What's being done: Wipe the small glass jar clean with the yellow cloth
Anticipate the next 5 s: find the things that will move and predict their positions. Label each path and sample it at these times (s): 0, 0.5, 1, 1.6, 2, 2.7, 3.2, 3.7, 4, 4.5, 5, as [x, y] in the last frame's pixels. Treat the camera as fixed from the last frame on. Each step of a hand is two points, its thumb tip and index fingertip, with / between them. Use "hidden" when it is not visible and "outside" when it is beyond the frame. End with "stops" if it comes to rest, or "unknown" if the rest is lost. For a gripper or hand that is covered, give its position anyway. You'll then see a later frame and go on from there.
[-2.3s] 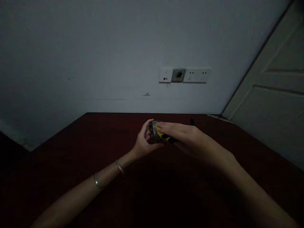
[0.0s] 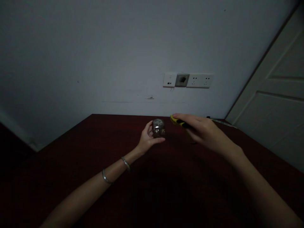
yellow and black cloth: [179, 122] [173, 128] [177, 128] [178, 129] [176, 130] [179, 129] [180, 133] [179, 131] [180, 132] [172, 133] [171, 133]
left hand: [165, 140]/[156, 122] [167, 141]/[159, 124] [170, 137]/[162, 122] [168, 141]/[160, 123] [167, 141]/[160, 124] [168, 143]/[161, 124] [168, 144]/[161, 125] [169, 143]/[160, 124] [168, 143]/[159, 124] [169, 143]/[159, 124] [171, 147]/[161, 125]
right hand: [186, 127]/[172, 118] [174, 127]/[163, 118] [175, 125]/[167, 117] [176, 127]/[167, 121] [173, 127]/[165, 121] [176, 126]/[169, 120] [177, 133]/[168, 127] [175, 130]/[167, 123] [177, 131]/[168, 126] [176, 135]/[162, 129] [177, 136]/[161, 129]

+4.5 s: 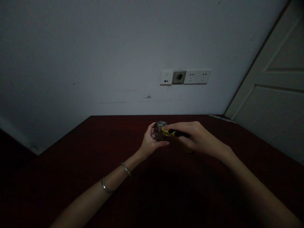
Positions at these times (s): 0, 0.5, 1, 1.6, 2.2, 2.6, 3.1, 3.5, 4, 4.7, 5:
yellow and black cloth: [173, 133] [172, 133] [171, 133] [169, 138] [184, 129] [179, 130] [178, 135] [179, 130] [175, 131] [178, 128] [174, 131]
left hand: [170, 144]/[159, 124] [172, 147]/[161, 125] [173, 148]/[162, 125] [174, 149]/[162, 126] [168, 140]/[157, 124] [169, 140]/[159, 128] [169, 140]/[159, 129] [173, 143]/[161, 129] [171, 140]/[159, 127] [173, 142]/[160, 127] [173, 142]/[160, 127]
right hand: [177, 135]/[163, 130] [178, 136]/[161, 130] [178, 134]/[162, 128] [175, 138]/[162, 136] [184, 129]/[172, 122] [180, 128]/[168, 122] [176, 135]/[166, 131] [178, 129]/[168, 123] [179, 132]/[166, 127] [181, 128]/[168, 121] [179, 132]/[165, 127]

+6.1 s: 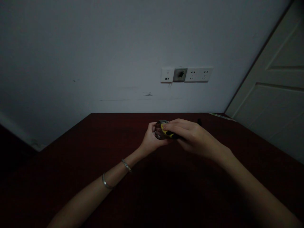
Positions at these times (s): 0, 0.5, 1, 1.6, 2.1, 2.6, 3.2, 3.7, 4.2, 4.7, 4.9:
yellow and black cloth: [168, 133] [181, 126] [178, 130] [181, 131] [178, 137] [178, 132] [176, 131] [172, 136] [173, 132] [170, 139] [170, 144]
left hand: [172, 141]/[160, 125] [166, 134]/[158, 126] [166, 133]/[160, 126] [166, 134]/[159, 125] [167, 137]/[158, 125] [169, 139]/[159, 125] [173, 141]/[160, 126] [171, 139]/[158, 125] stops
right hand: [176, 134]/[162, 130] [184, 127]/[170, 120] [178, 130]/[167, 123] [178, 128]/[170, 122] [175, 137]/[165, 133] [179, 133]/[168, 129] [181, 134]/[168, 129] [178, 136]/[163, 132] [176, 134]/[165, 130] [174, 140]/[161, 135] [170, 144]/[160, 144]

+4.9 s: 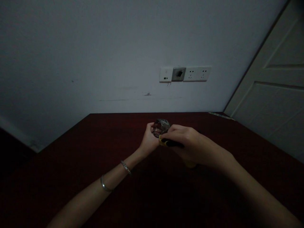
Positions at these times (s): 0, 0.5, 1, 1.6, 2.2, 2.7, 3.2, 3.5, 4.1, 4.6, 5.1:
small glass jar: [161, 128] [159, 129] [161, 129] [163, 127] [166, 127] [167, 128] [161, 127] stops
yellow and black cloth: [170, 142] [167, 135] [182, 127] [174, 126] [176, 124] [177, 127] [175, 130] [179, 129] stops
left hand: [171, 138]/[157, 125] [172, 140]/[158, 125] [169, 139]/[159, 126] [169, 133]/[162, 128] [168, 130]/[169, 130] [173, 143]/[159, 117] [170, 140]/[162, 122] [168, 140]/[160, 122] stops
right hand: [169, 142]/[159, 142] [173, 134]/[159, 133] [179, 126]/[169, 120] [168, 142]/[166, 114] [166, 137]/[171, 111] [167, 131]/[170, 113] [164, 130]/[167, 115] [171, 124]/[170, 114] [172, 129]/[166, 120] [175, 132]/[166, 123] [175, 132]/[166, 121]

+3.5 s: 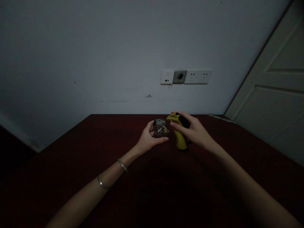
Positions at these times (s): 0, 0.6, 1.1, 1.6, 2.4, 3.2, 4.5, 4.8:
left hand: [168, 140]/[160, 123] [168, 141]/[160, 123] [167, 140]/[160, 122] [168, 142]/[160, 123] [169, 146]/[161, 124] [170, 150]/[162, 124] stops
right hand: [171, 124]/[170, 115] [172, 129]/[167, 120] [175, 132]/[166, 123] [175, 132]/[166, 121] [175, 133]/[167, 128] [175, 132]/[168, 126] [174, 134]/[166, 126] [175, 134]/[169, 127]

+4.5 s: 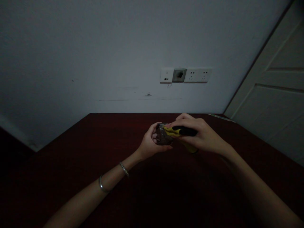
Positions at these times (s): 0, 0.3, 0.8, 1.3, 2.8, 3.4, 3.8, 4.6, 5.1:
left hand: [172, 150]/[162, 124] [172, 150]/[162, 125] [175, 154]/[165, 126] [175, 154]/[165, 126] [170, 141]/[163, 126] [169, 141]/[163, 126] [169, 142]/[163, 126] [172, 146]/[164, 125] [173, 145]/[164, 126]
right hand: [175, 136]/[167, 128] [176, 136]/[170, 129] [176, 134]/[167, 127] [176, 132]/[169, 125] [177, 131]/[169, 122] [177, 128]/[173, 120] [177, 137]/[170, 129] [177, 133]/[168, 125] [176, 135]/[167, 129]

